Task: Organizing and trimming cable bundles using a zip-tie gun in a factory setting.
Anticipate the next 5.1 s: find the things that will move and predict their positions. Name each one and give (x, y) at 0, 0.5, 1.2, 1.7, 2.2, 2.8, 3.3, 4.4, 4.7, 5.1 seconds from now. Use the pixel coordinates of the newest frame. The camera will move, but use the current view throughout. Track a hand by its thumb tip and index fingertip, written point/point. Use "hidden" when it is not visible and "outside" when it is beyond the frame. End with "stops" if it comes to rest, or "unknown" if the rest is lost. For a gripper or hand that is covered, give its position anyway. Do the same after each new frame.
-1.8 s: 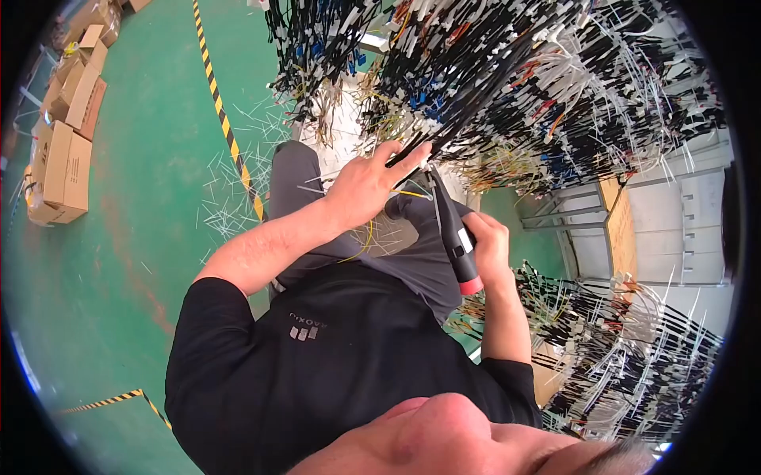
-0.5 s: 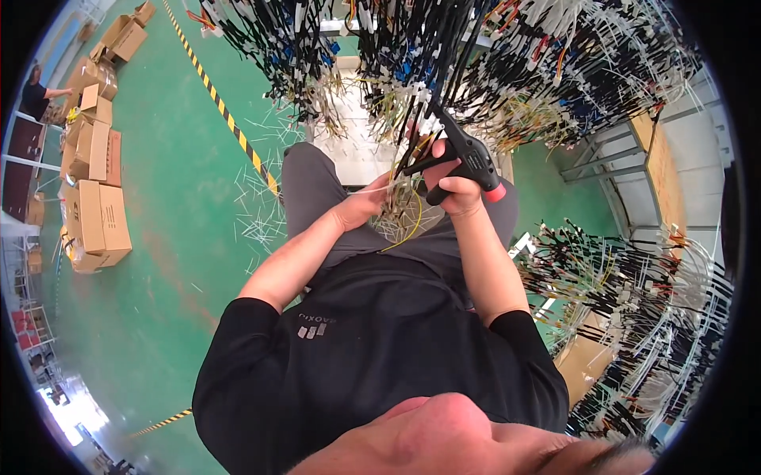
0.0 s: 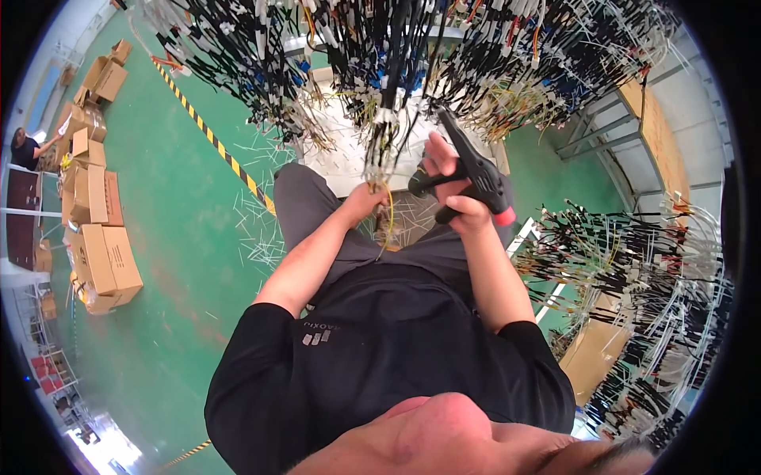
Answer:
black zip-tie gun with red cap: (477, 172) (486, 213) (473, 211) (475, 223) (464, 225) (478, 214) (463, 233) (441, 239) (445, 242) (448, 244)
black cable bundle with colored wire ends: (385, 125) (397, 113) (379, 157) (392, 138) (388, 145) (392, 144) (385, 150) (387, 160) (394, 164) (395, 167)
left hand: (387, 191)/(385, 197) (335, 133)/(326, 131) (340, 230)/(345, 215) (363, 212)/(366, 195) (363, 199)/(369, 183) (358, 210)/(379, 202) (361, 193)/(367, 206) (371, 210)/(379, 218) (375, 216)/(378, 217) (376, 228)/(376, 233)
right hand: (454, 202)/(441, 144) (466, 245)/(461, 215) (451, 239)/(447, 209) (453, 250)/(448, 219) (441, 254)/(436, 221) (454, 248)/(447, 195) (454, 259)/(444, 231) (440, 241)/(422, 213) (440, 247)/(421, 214) (435, 245)/(421, 226)

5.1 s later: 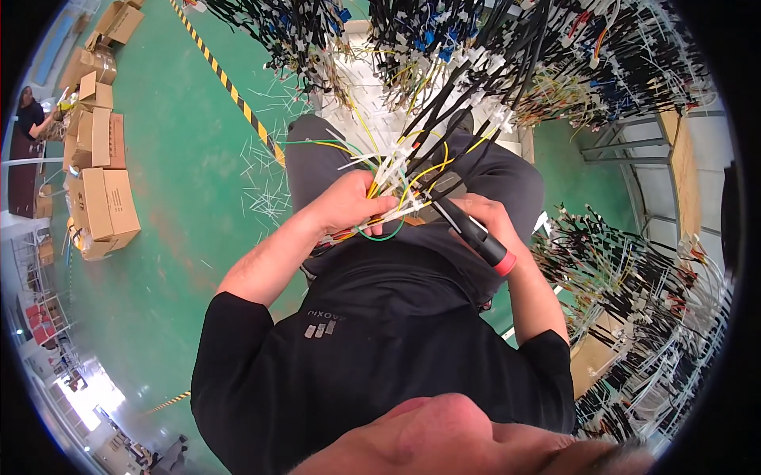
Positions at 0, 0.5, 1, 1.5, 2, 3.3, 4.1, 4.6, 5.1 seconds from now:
black zip-tie gun with red cap: (471, 232) (457, 219) (475, 211) (486, 220) (501, 215) (474, 211) (469, 198) (468, 199) (474, 205)
black cable bundle with colored wire ends: (426, 137) (418, 130) (417, 124) (412, 125) (407, 104) (424, 118) (435, 106) (428, 98) (420, 107)
left hand: (395, 202)/(394, 206) (382, 191)/(392, 184) (384, 188)/(391, 169) (360, 212)/(392, 187) (370, 178)/(372, 153) (361, 179)/(372, 147) (371, 172)/(377, 138) (359, 170)/(370, 135) (357, 168)/(365, 135)
right hand: (456, 230)/(445, 207) (467, 219)/(463, 192) (469, 228)/(459, 200) (467, 248)/(455, 217) (489, 242)/(483, 208) (477, 236)/(456, 203) (458, 205)/(449, 172) (469, 202)/(465, 176) (478, 232)/(460, 201)

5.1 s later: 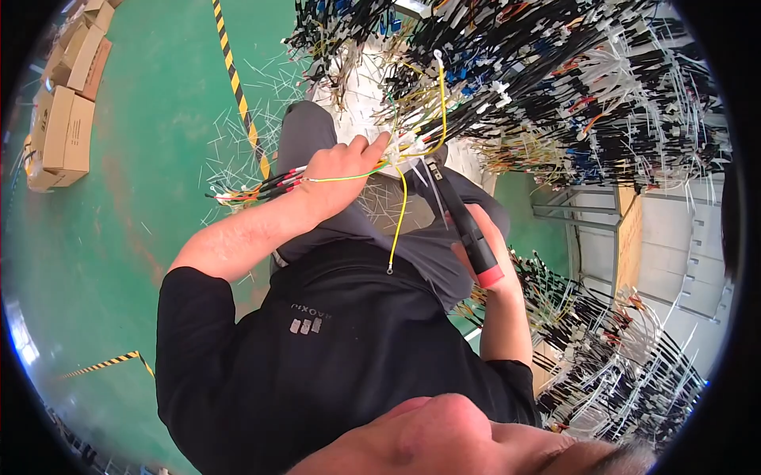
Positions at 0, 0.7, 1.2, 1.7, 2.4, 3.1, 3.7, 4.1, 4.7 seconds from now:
black zip-tie gun with red cap: (465, 223) (456, 221) (452, 226) (448, 230) (441, 223) (447, 229) (441, 227) (440, 222) (440, 220)
black cable bundle with colored wire ends: (440, 128) (441, 128) (439, 127) (434, 133) (418, 116) (409, 104) (420, 118) (427, 113) (430, 112)
left hand: (363, 163)/(382, 136) (364, 163)/(389, 137) (365, 168)/(391, 140) (375, 195)/(360, 182) (360, 179)/(353, 132) (331, 139)/(333, 101) (362, 151)/(372, 155) (373, 161)/(370, 139) (382, 156)/(380, 138)
right hand: (462, 247)/(454, 217) (446, 231)/(453, 229) (443, 226)/(456, 228) (443, 233)/(450, 217) (442, 232)/(451, 207) (434, 239)/(439, 213) (428, 242)/(427, 213) (424, 238)/(426, 206) (423, 238)/(425, 207)

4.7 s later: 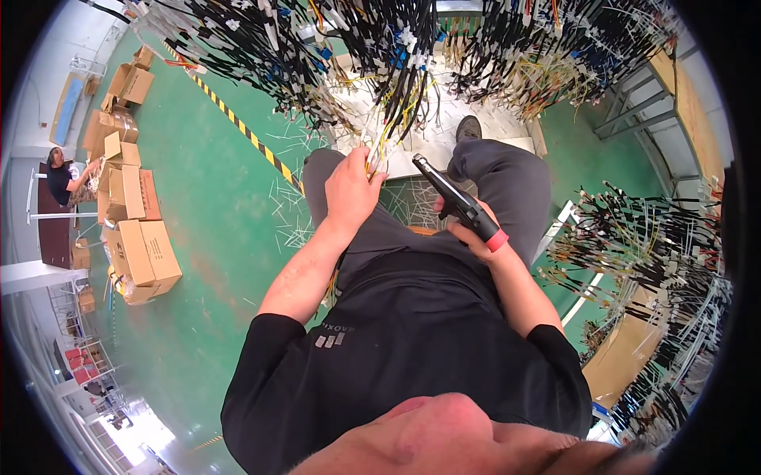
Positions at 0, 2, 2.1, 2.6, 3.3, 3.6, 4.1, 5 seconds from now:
black zip-tie gun with red cap: (461, 204) (443, 201) (443, 200) (447, 214) (439, 225) (438, 228) (436, 238) (447, 204)
black cable bundle with colored wire ends: (398, 109) (378, 120) (376, 120) (382, 122) (377, 118) (379, 120) (385, 129) (375, 128)
left hand: (380, 171)/(367, 158) (333, 173)/(354, 153) (333, 173)/(354, 154) (337, 173)/(361, 154) (350, 186)/(356, 147) (354, 196)/(358, 147) (348, 202)/(358, 157) (355, 185)/(350, 175)
right hand: (452, 229)/(440, 198) (434, 219)/(416, 191) (434, 220)/(416, 191) (432, 236)/(419, 205) (432, 231)/(418, 200) (436, 233)/(421, 203) (434, 244)/(435, 226) (443, 223)/(429, 199)

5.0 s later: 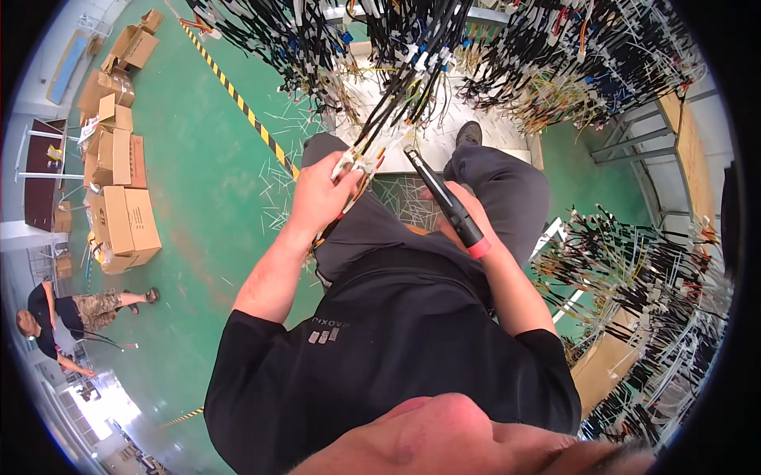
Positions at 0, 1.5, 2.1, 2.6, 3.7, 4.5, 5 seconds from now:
black zip-tie gun with red cap: (448, 204) (435, 229) (426, 233) (455, 176) (467, 206) (460, 209) (436, 211)
left hand: (359, 174)/(354, 163) (360, 165)/(383, 159) (360, 172)/(380, 167) (342, 154)/(327, 138) (357, 151)/(372, 165) (360, 161)/(365, 165) (352, 161)/(357, 158)
right hand: (442, 223)/(431, 198) (425, 236)/(416, 207) (424, 234)/(428, 215) (425, 206)/(424, 159) (443, 230)/(437, 202) (445, 230)/(437, 204) (431, 227)/(414, 202)

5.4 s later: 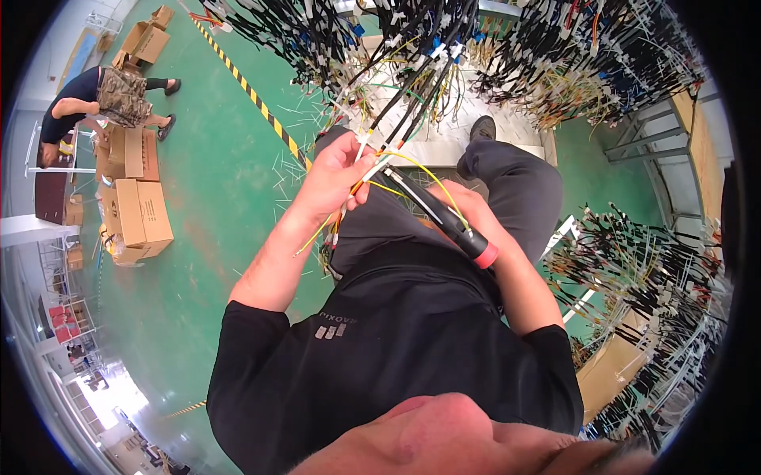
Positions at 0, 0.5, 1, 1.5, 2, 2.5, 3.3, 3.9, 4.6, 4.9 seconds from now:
black zip-tie gun with red cap: (444, 218) (447, 228) (508, 188) (529, 189) (506, 210) (473, 220) (482, 213) (472, 219) (470, 210) (468, 201)
black cable bundle with colored wire ends: (398, 116) (406, 119) (417, 117) (422, 122) (420, 116) (424, 118) (426, 118) (424, 118) (350, 57) (348, 64)
left hand: (372, 155)/(373, 153) (377, 162)/(377, 164) (401, 169)/(411, 161) (405, 162)/(425, 167) (410, 169)/(418, 157) (412, 173)/(416, 171) (405, 170)/(412, 160) (403, 179)/(403, 152) (317, 117)/(307, 92) (392, 144)/(394, 122)
right hand: (436, 223)/(422, 196) (443, 231)/(444, 211) (480, 203)/(486, 178) (496, 206)/(501, 175) (493, 222)/(491, 190) (487, 216)/(474, 188) (477, 236)/(460, 204) (467, 225)/(462, 205) (471, 218)/(472, 186) (476, 208)/(478, 178)

